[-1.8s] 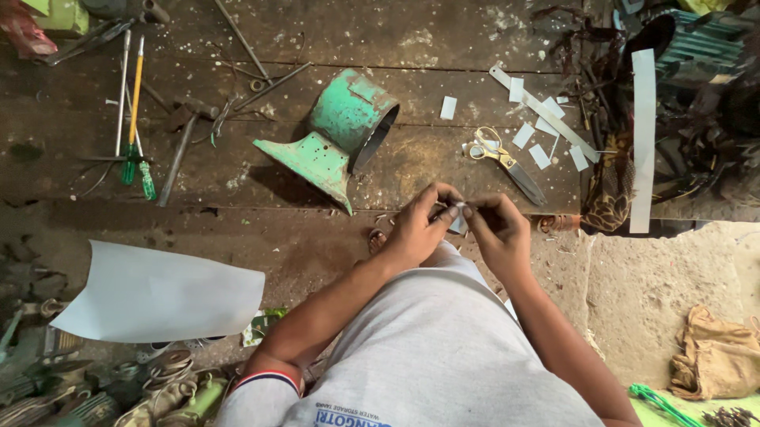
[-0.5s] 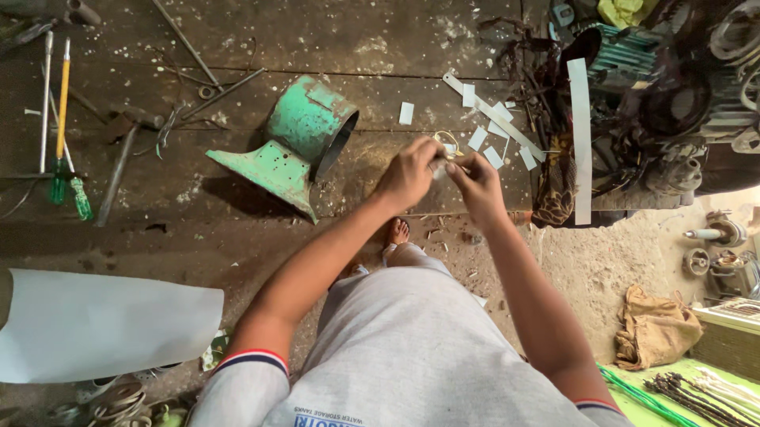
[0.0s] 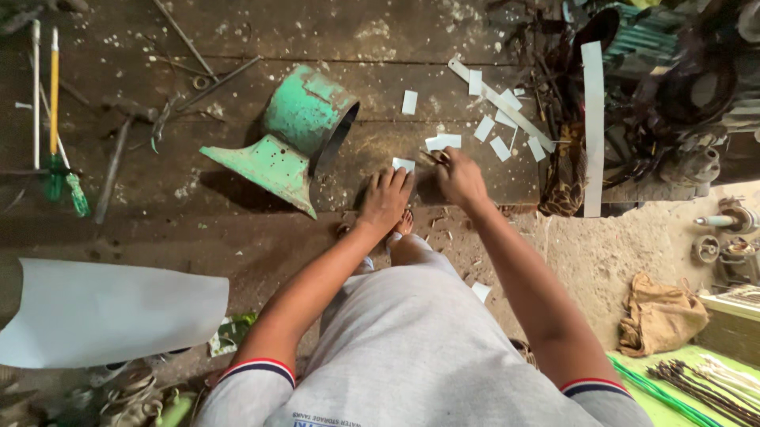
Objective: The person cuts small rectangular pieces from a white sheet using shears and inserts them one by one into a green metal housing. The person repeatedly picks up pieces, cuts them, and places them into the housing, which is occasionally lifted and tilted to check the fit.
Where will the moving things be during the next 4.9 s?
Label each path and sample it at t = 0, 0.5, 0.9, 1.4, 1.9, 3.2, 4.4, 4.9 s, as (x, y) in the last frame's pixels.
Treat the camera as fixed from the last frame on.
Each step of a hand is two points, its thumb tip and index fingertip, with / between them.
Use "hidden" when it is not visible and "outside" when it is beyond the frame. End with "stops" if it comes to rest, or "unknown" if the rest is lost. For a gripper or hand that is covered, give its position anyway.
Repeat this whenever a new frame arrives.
green metal motor housing: (293, 133) (293, 133) (293, 133) (293, 133) (293, 133) (293, 133) (293, 133) (317, 108)
brass-handled shears: (451, 168) (447, 165) (446, 172) (441, 197) (456, 190) (447, 170) (456, 155) (456, 155)
small white rectangular piece: (404, 165) (404, 162) (405, 160) (422, 167) (428, 168) (402, 165) (420, 150) (371, 104)
left hand: (407, 192)/(413, 169) (410, 195)/(414, 167) (410, 206)/(413, 173) (411, 188)/(420, 179) (426, 155)/(424, 152) (418, 186)/(417, 178) (336, 156)/(319, 140) (363, 69)/(350, 50)
right hand: (437, 162)/(440, 150) (421, 158)/(427, 153) (430, 162)/(424, 152) (426, 167)/(422, 169) (431, 176)/(448, 164) (428, 162)/(423, 152) (421, 160)/(422, 143) (375, 108)/(377, 99)

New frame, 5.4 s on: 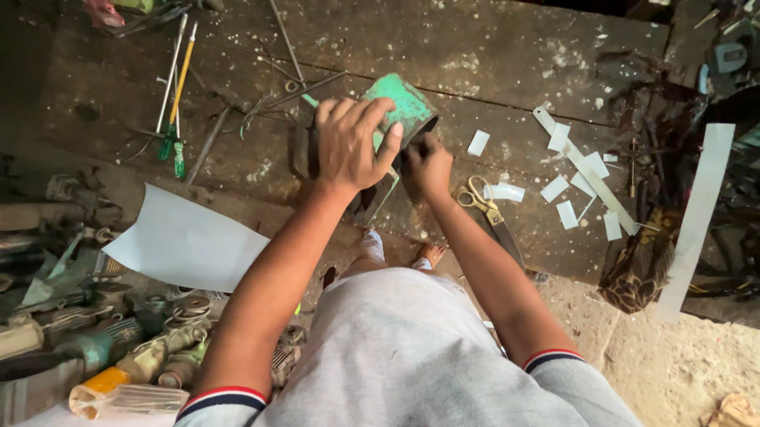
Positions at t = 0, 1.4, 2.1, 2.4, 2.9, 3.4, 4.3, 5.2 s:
green metal motor housing: (378, 130) (373, 133) (370, 142) (352, 158) (343, 165) stops
small white rectangular piece: (494, 192) (494, 192) (495, 191) (496, 191) (545, 171) (471, 234) (440, 248) (433, 274)
small white rectangular piece: (513, 193) (513, 193) (513, 193) (512, 192) (531, 178) stops
left hand: (399, 124)/(391, 106) (405, 142)/(397, 131) (386, 163)/(379, 148) (348, 200)/(345, 187) (441, 252)/(440, 238) (488, 279)/(494, 261) (422, 277)/(431, 270) (405, 291)/(410, 285)
right hand: (410, 142)/(414, 141) (410, 146)/(426, 140) (465, 180)/(469, 166) (505, 208)/(522, 186) (561, 203)/(563, 188) (508, 293)/(516, 286) (425, 308)/(438, 299) (418, 310)/(415, 302)

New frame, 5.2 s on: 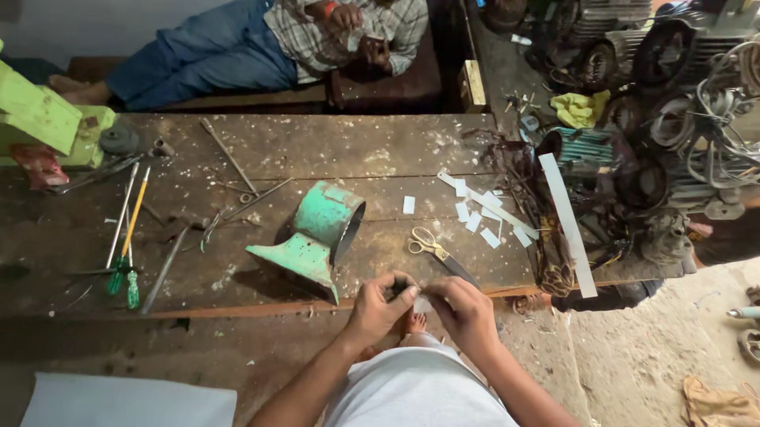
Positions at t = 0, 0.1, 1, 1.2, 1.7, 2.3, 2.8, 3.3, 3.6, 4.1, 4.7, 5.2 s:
small white rectangular piece: (422, 304) (419, 294) (430, 302) (430, 310) (418, 306) (412, 297) (428, 310) (437, 304) (438, 295) (415, 267) (396, 246) (399, 244)
left hand: (415, 291)/(416, 287) (411, 289)/(409, 283) (420, 296)/(417, 289) (416, 302)/(417, 296) (414, 308)/(414, 288) (408, 297)/(408, 287) (419, 302)/(420, 295) (424, 298)/(424, 293) (428, 291)/(427, 284) (408, 270)/(408, 267) (403, 276)/(407, 254) (403, 280)/(407, 260)
right hand: (432, 297)/(429, 287) (424, 291)/(427, 284) (436, 295)/(436, 288) (432, 304)/(432, 295) (426, 302)/(431, 296) (424, 303)/(422, 293) (430, 304)/(438, 302) (439, 305)/(439, 297) (436, 292)/(435, 289) (431, 264)/(438, 231) (418, 259)/(420, 248) (414, 249)/(416, 242)

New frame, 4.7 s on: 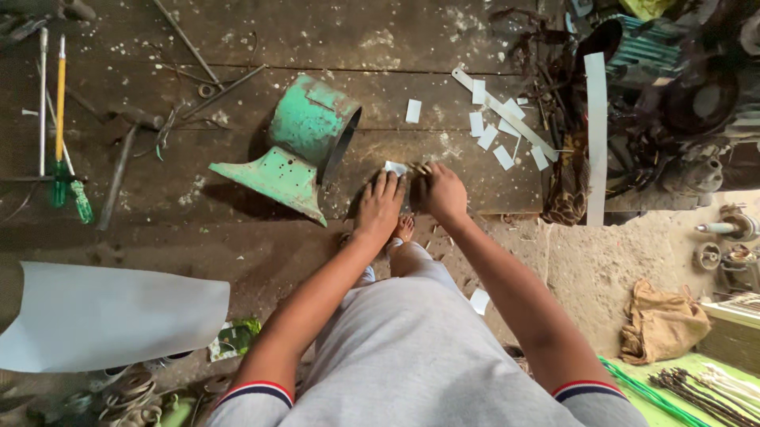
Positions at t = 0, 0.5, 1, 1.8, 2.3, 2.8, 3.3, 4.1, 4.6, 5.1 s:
green metal motor housing: (297, 145) (297, 145) (297, 145) (297, 145) (297, 145) (297, 145) (297, 145) (297, 145) (297, 145) (319, 116)
brass-handled shears: (439, 180) (441, 176) (446, 167) (459, 191) (444, 187) (450, 185) (456, 163) (461, 159) stops
small white rectangular piece: (394, 168) (397, 168) (394, 164) (440, 167) (404, 171) (403, 174) (411, 178) (425, 185) (420, 144) (378, 104)
left hand: (397, 197)/(404, 171) (398, 201)/(403, 179) (407, 189)/(414, 178) (434, 168)/(429, 162) (412, 195)/(414, 174) (409, 201)/(415, 180) (421, 187)/(429, 180) (411, 182)/(409, 175) (361, 152)/(343, 122) (401, 76)/(381, 43)
right hand: (417, 179)/(421, 165) (414, 167)/(416, 158) (417, 157)/(423, 153) (438, 175)/(443, 169) (425, 179)/(423, 163) (420, 184)/(424, 173) (439, 149)/(448, 135) (432, 197)/(428, 175) (422, 154)/(423, 139) (378, 102)/(376, 91)

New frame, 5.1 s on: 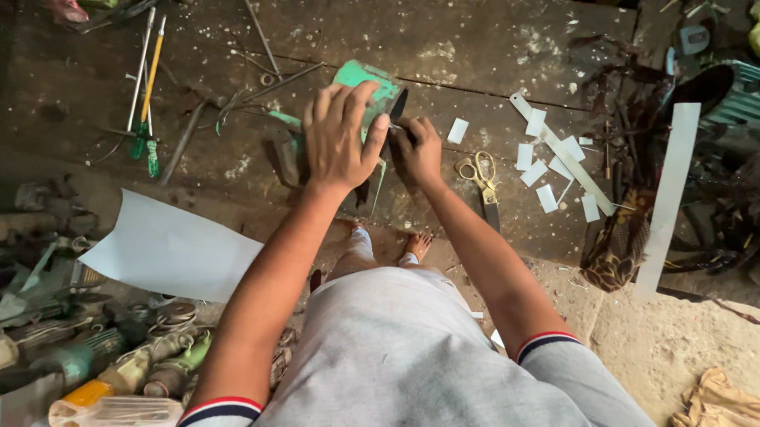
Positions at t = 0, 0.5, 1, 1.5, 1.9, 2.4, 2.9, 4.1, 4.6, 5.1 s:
green metal motor housing: (350, 125) (350, 125) (348, 123) (350, 119) (348, 125) (337, 151) (329, 151) (326, 148) (324, 152) (337, 146)
left hand: (387, 117)/(375, 81) (397, 118)/(381, 81) (399, 118)/(382, 83) (414, 104)/(398, 74) (412, 120)/(400, 91) (375, 190)/(364, 165) (294, 87)/(294, 80) (318, 99)/(326, 98) (335, 226)/(334, 201) (330, 204)/(322, 200)
right hand: (395, 125)/(396, 115) (392, 119)/(392, 112) (393, 128)/(395, 113) (396, 141)/(396, 111) (404, 151)/(400, 116) (393, 155)/(390, 126) (370, 150)/(372, 119) (338, 148)/(357, 122) (527, 197)/(545, 194) (538, 203)/(547, 192)

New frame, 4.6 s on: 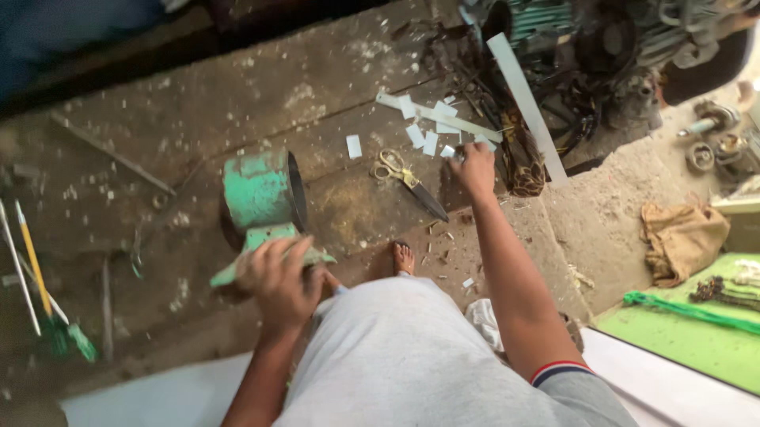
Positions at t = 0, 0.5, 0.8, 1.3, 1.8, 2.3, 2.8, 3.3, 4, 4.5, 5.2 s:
green metal motor housing: (266, 217) (270, 204) (266, 207) (264, 175) (279, 112) (262, 158) (247, 233) (240, 204) (249, 194) stops
small white rectangular piece: (449, 152) (458, 146) (469, 178) (470, 189) (451, 214) (447, 223) (429, 204) (461, 219) (426, 229) (418, 238) (414, 244)
left hand: (322, 264)/(306, 245) (304, 252)/(293, 255) (324, 251)/(261, 276) (298, 217)/(272, 188) (352, 181)/(308, 140) (272, 216)/(270, 222) (246, 256)/(251, 249) (328, 169)/(313, 153) (444, 252)/(440, 243) (427, 264)/(427, 257) (405, 265)/(400, 258)
right hand: (446, 155)/(456, 145) (456, 154)/(457, 142) (476, 183)/(476, 176) (477, 194)/(478, 188) (455, 216)/(455, 210) (449, 226)/(451, 221) (432, 214)/(434, 203) (474, 230)/(474, 212) (464, 249)/(460, 243) (451, 270)/(450, 262) (422, 263)/(419, 260)

